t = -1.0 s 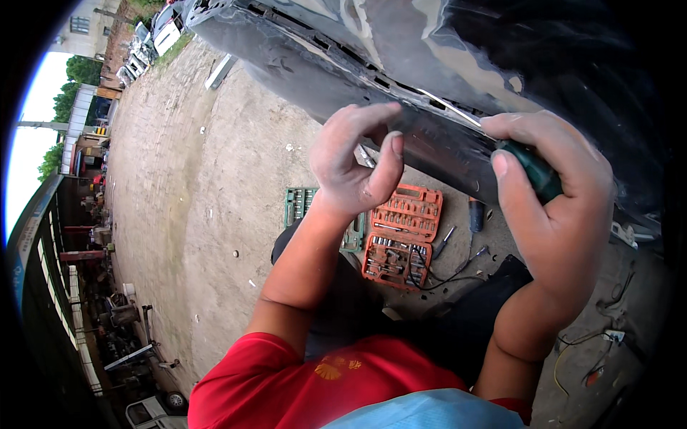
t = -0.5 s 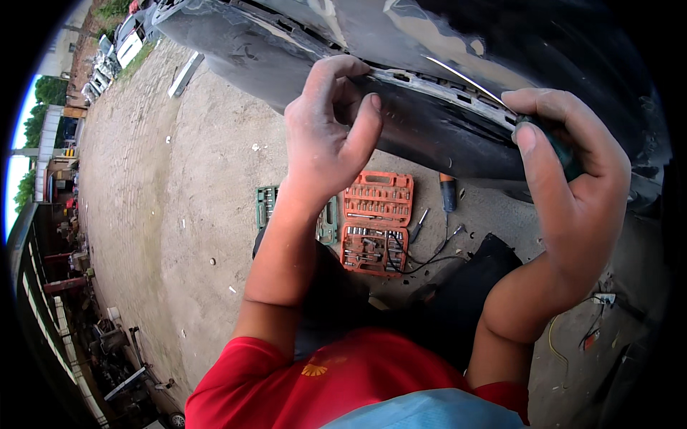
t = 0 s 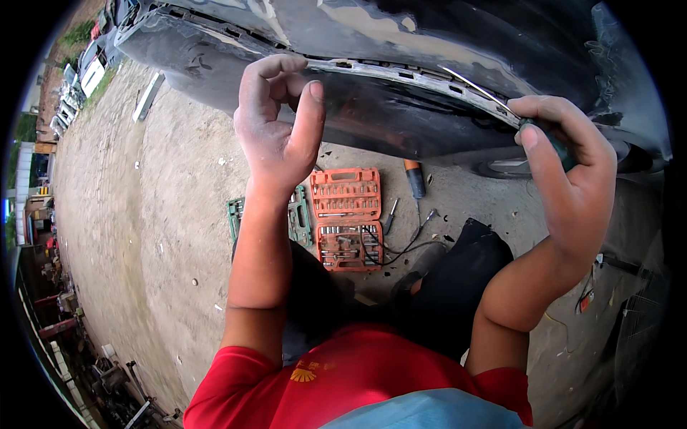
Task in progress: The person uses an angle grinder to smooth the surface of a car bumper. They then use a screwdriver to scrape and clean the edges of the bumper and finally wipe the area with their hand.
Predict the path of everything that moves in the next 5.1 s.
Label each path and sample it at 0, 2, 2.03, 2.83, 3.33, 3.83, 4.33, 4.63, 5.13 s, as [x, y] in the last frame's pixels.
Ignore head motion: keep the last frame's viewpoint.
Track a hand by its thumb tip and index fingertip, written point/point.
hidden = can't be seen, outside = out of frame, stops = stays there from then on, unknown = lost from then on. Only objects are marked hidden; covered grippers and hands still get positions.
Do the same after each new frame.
green-handled screwdriver: [521, 120] [384, 245] [384, 246] [381, 231] [387, 191] [133, 10] outside outside [194, 24]
left hand: [314, 84]/[296, 60] [350, 139]/[321, 78] [350, 139]/[322, 79] [345, 143]/[310, 84] [315, 128]/[278, 85] [285, 110]/[238, 76] [290, 111]/[244, 75] stops
right hand: [529, 135]/[517, 112] [386, 254]/[391, 241] [385, 254]/[390, 241] [378, 241]/[377, 224] [383, 210]/[388, 183] [142, 19]/[130, 4] outside [203, 21]/[199, 5] [210, 37]/[215, 30]

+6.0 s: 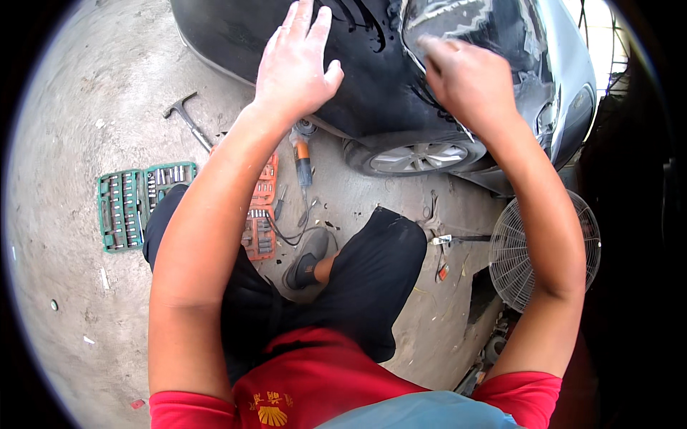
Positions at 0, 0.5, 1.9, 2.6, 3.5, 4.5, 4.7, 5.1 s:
green-handled screwdriver: [427, 51] [458, 110] [469, 171] [436, 162] [430, 154] [433, 149] [434, 146] [424, 143]
black car bumper: [327, 56] [327, 56] [327, 56] [326, 64] [319, 61] [309, 64] stops
right hand: [434, 60]/[435, 55] [458, 112]/[462, 97] [468, 164]/[467, 163] [451, 142]/[440, 140] [433, 130]/[427, 134] [422, 131]/[418, 138] [421, 130]/[417, 137] [411, 130]/[410, 136]

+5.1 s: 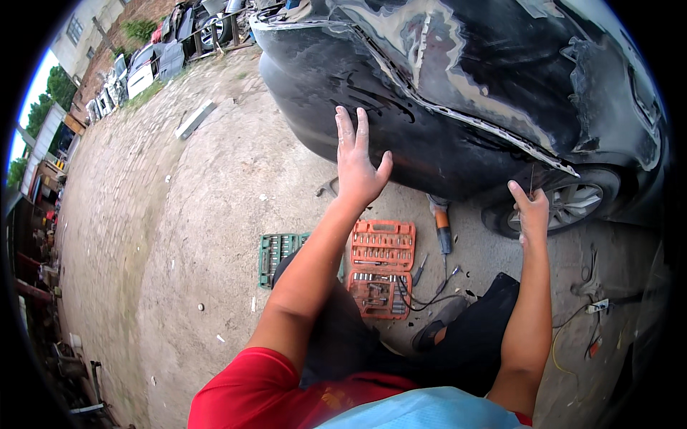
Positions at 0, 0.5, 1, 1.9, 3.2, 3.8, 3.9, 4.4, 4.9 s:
black car bumper: [399, 142] [403, 143] [404, 145] [418, 154] [398, 146] [403, 145] [403, 143] [406, 144] [409, 144]
right hand: [511, 182]/[517, 189] [508, 182]/[516, 191] [512, 177]/[520, 196] [517, 174]/[521, 193] [520, 188]/[523, 202] [521, 178]/[523, 191] [521, 175]/[522, 191] [508, 171]/[515, 194] [514, 175]/[517, 198]

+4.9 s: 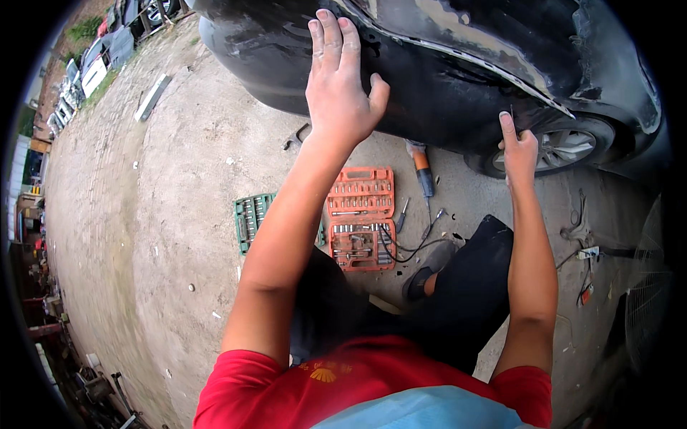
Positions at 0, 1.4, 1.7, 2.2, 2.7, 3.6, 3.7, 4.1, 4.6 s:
green-handled screwdriver: [514, 128] [404, 117] [415, 164] [442, 126] [462, 132] [258, 126] [272, 60] [289, 155] [375, 209]
black car bumper: [376, 84] [370, 78] [369, 76] [381, 80] [377, 78] [351, 64] [347, 65] [344, 67] [360, 77]
left hand: [375, 74]/[346, 18] [381, 91]/[394, 38] [373, 93]/[384, 44] [369, 90]/[374, 41] [367, 91]/[371, 41] [387, 113]/[382, 71] [384, 108]/[380, 64] [383, 108]/[378, 63] [379, 112]/[382, 63]
right hand: [500, 115]/[504, 140] [397, 110]/[416, 103] [405, 157]/[425, 145] [440, 121]/[453, 109] [462, 128]/[476, 121] [252, 95]/[263, 84] [261, 78]/[272, 69] [283, 107]/[291, 96] [378, 194]/[403, 196]

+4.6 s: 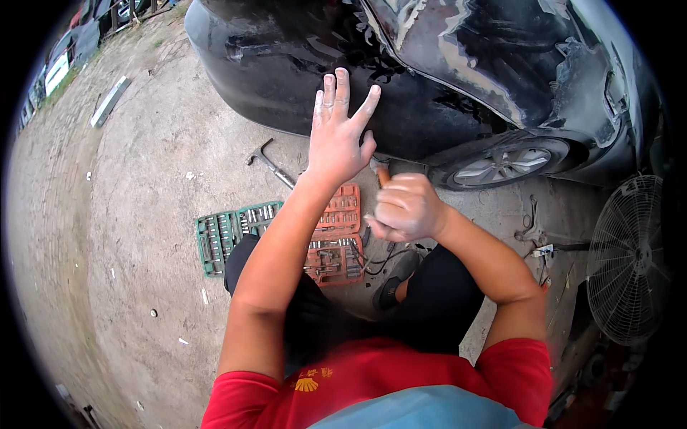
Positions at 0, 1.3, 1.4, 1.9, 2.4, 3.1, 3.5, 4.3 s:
green-handled screwdriver: [370, 228] [408, 215] [405, 213] [399, 228] [394, 221] [393, 224] [405, 215] [428, 80]
left hand: [366, 134]/[379, 88] [375, 26]/outside [388, 53]/[336, 1] [386, 55]/outside [392, 88]/[392, 38] [395, 133]/[421, 97] [375, 108]/[376, 49] unknown
right hand: [372, 214]/[398, 215] [402, 229]/[418, 219] [397, 225]/[413, 216] [392, 239]/[410, 228] [387, 232]/[403, 221] [387, 237]/[400, 225] [400, 223]/[403, 208] [433, 87]/[417, 73]

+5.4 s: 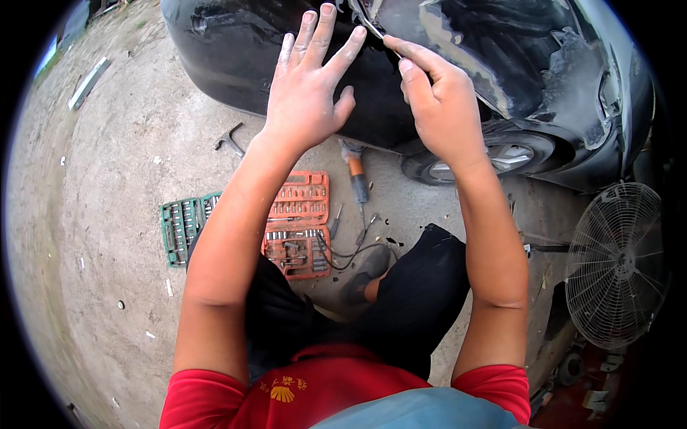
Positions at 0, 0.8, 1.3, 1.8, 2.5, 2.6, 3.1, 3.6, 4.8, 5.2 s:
green-handled screwdriver: [399, 56] [402, 59] [400, 57] [399, 59] [401, 57] [402, 59] [404, 62] [397, 55] [396, 22] [418, 70]
right hand: [405, 64]/[390, 49] [412, 64]/[394, 51] [411, 63]/[393, 48] [409, 64]/[390, 50] [412, 64]/[395, 50] [411, 66]/[394, 51] [415, 70]/[394, 56] [408, 62]/[389, 50] [407, 27]/[385, 18] [430, 80]/[416, 64]

